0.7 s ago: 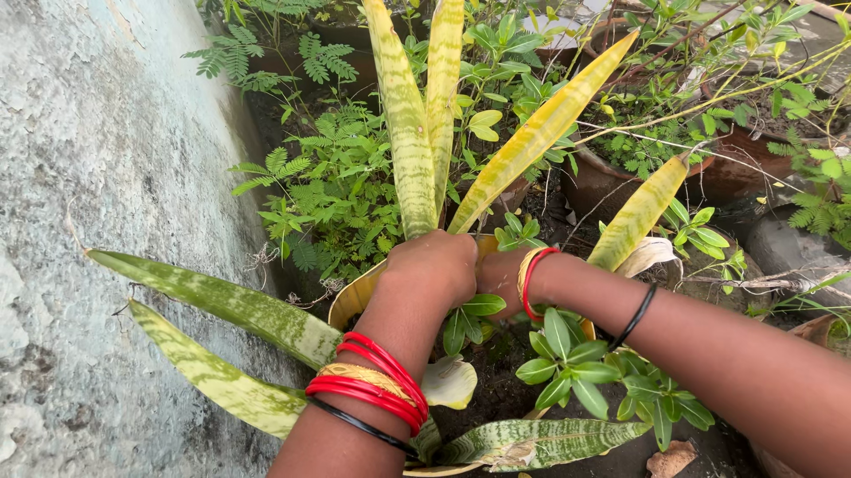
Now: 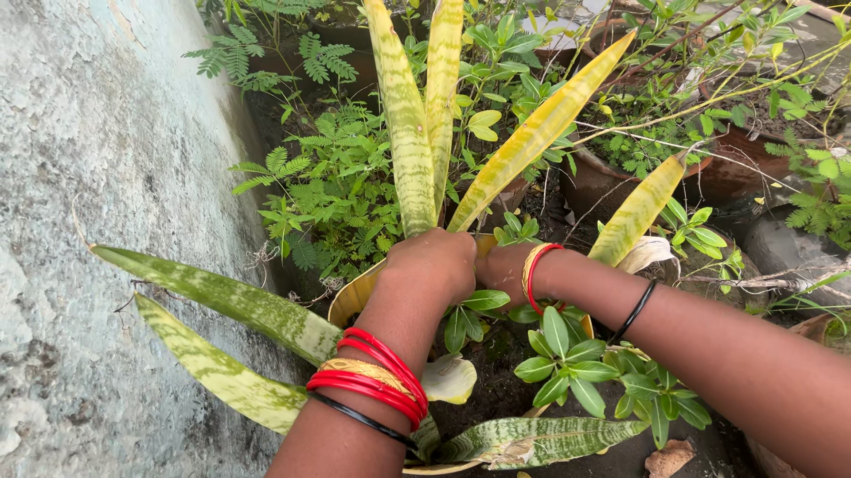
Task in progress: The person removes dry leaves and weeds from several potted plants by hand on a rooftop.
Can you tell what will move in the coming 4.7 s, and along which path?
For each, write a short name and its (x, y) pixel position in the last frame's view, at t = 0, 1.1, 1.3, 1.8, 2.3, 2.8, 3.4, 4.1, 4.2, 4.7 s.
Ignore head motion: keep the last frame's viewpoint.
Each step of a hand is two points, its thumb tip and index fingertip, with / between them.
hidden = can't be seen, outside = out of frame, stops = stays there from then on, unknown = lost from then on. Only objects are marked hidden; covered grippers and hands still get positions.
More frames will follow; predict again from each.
right hand: (483, 311)/(490, 285) (491, 287)/(491, 270) (495, 284)/(498, 265) (495, 282)/(490, 267) (481, 282)/(471, 265) (492, 279)/(485, 278) (449, 295)/(442, 296) (447, 308)/(438, 298) (449, 307)/(440, 294) (481, 279)/(469, 277)

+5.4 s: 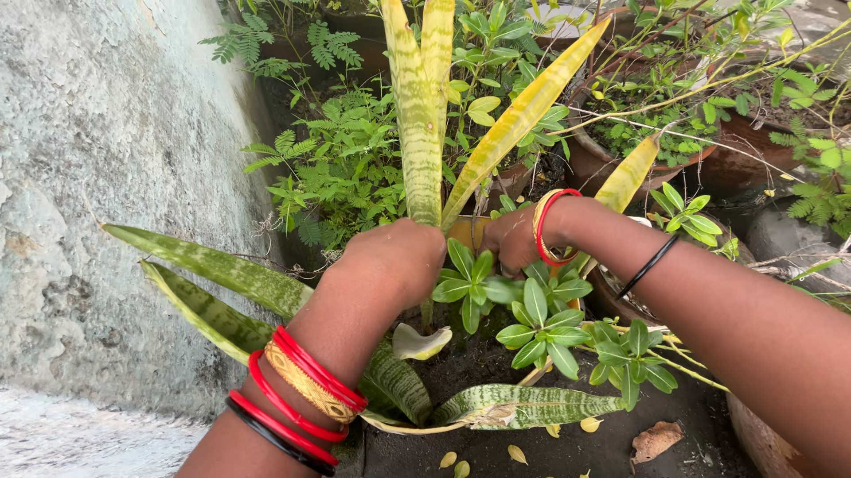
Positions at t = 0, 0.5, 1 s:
left hand: (415, 276)/(417, 267) (413, 275)/(414, 263) (415, 147)/(413, 143)
right hand: (523, 280)/(492, 283) (525, 279)/(500, 276) (532, 251)/(515, 268)

